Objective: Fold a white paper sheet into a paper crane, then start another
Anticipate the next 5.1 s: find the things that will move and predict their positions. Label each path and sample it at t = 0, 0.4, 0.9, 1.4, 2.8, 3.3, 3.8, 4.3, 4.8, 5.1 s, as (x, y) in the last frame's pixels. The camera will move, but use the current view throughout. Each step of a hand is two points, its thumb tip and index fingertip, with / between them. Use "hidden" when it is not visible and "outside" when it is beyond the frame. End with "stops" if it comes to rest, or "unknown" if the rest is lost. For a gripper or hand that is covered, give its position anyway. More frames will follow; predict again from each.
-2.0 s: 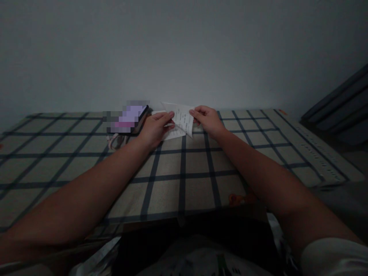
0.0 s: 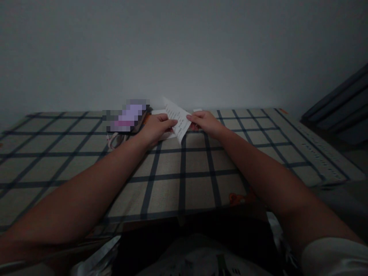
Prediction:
folded white printed paper sheet: (179, 121) (181, 113) (185, 106) (188, 102) (184, 109) (188, 105) (183, 112) (180, 112) (182, 115) (179, 118)
left hand: (178, 122)/(177, 121) (182, 119)/(180, 126) (185, 122)/(185, 128) (184, 122)/(185, 128) (181, 121)/(180, 121) (183, 124)/(182, 124) (180, 117)/(180, 117) (174, 115)/(174, 112) (173, 107)/(180, 115) (172, 108)/(183, 115)
right hand: (184, 116)/(188, 124) (187, 110)/(190, 120) (192, 104)/(194, 116) (196, 101)/(197, 113) (192, 104)/(194, 116) (196, 101)/(197, 113) (190, 108)/(193, 117) (187, 112)/(190, 119) (181, 121)/(188, 124) (180, 118)/(187, 124)

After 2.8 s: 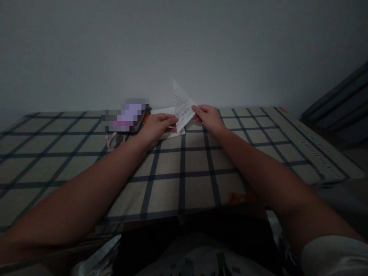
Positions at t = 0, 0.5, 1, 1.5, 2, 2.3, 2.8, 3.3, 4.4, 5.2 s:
folded white printed paper sheet: (183, 108) (188, 104) (182, 111) (179, 111) (182, 115) (179, 118) (180, 111) (180, 117) (181, 109) (180, 104)
left hand: (180, 120)/(180, 120) (182, 123)/(181, 123) (179, 117)/(179, 116) (174, 114)/(174, 111) (172, 107)/(180, 114) (172, 107)/(183, 114) (172, 118)/(179, 111) (173, 119)/(175, 111) (165, 110)/(175, 108) (173, 111)/(173, 111)
right hand: (192, 103)/(194, 115) (196, 100)/(196, 112) (190, 107)/(192, 116) (186, 111)/(190, 118) (181, 120)/(187, 123) (180, 118)/(187, 123) (190, 107)/(195, 107) (193, 111)/(191, 104) (195, 113)/(191, 111) (193, 106)/(198, 111)

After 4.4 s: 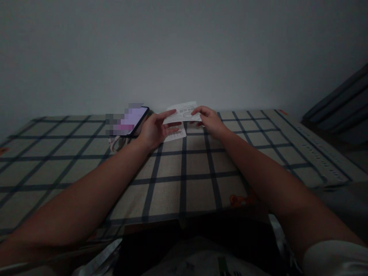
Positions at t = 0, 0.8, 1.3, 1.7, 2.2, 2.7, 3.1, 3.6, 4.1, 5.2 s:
folded white printed paper sheet: (182, 113) (181, 108) (183, 118) (185, 123) (186, 125) (187, 127) (186, 128) (184, 125) (184, 129) (184, 133)
left hand: (167, 114)/(176, 112) (174, 115)/(174, 114) (181, 125)/(176, 110) (184, 126)/(185, 126) (185, 127)/(184, 128) unknown
right hand: (196, 117)/(192, 114) (194, 110)/(199, 114) (195, 111)/(198, 105) (192, 114)/(193, 105) (188, 119)/(188, 119) (187, 120)/(187, 118) (186, 121)/(186, 119) (186, 122)/(192, 126) (186, 119)/(189, 124) (189, 115)/(191, 122)

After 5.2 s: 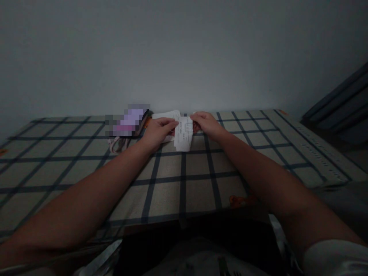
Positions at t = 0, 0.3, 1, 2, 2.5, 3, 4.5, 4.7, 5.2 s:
folded white printed paper sheet: (183, 133) (181, 128) (183, 122) (181, 120) (180, 118) (178, 120) (180, 120) (181, 121) (182, 128)
right hand: (188, 116)/(190, 122) (184, 124)/(188, 127) (186, 120)/(188, 125) (185, 122)/(188, 125) (185, 123)/(187, 126) (185, 126)/(189, 128) (184, 121)/(186, 121) (185, 121)/(185, 116) (184, 123)/(186, 126)

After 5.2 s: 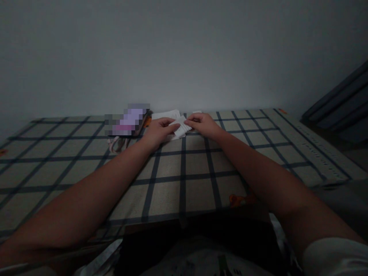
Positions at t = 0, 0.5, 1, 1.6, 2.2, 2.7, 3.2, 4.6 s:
folded white printed paper sheet: (181, 127) (181, 130) (178, 128) (183, 126) (188, 119) (186, 124) (185, 126) (186, 128)
left hand: (182, 125)/(179, 125) (182, 124)/(180, 126) (177, 118)/(176, 120) (176, 120)/(174, 124) (182, 126)/(181, 130) (179, 122)/(178, 119) (176, 123)/(178, 121) (182, 125)/(179, 129)

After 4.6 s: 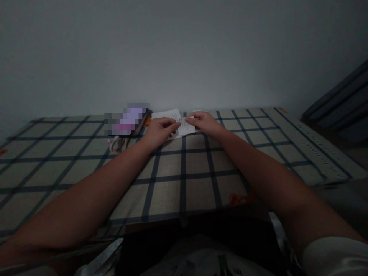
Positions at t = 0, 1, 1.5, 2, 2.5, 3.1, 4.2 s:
folded white printed paper sheet: (186, 127) (186, 131) (188, 122) (182, 123) (183, 127) (183, 129) (182, 134)
left hand: (182, 124)/(179, 129) (183, 127)/(181, 128) (183, 126)/(181, 126) (178, 120)/(176, 119) (181, 123)/(179, 125) (182, 124)/(181, 127) (183, 125)/(182, 126)
right hand: (184, 120)/(187, 124) (184, 124)/(186, 126) (189, 114)/(190, 115) (188, 117)/(189, 118) (186, 119)/(188, 120) (184, 121)/(185, 123) (182, 125)/(185, 127)

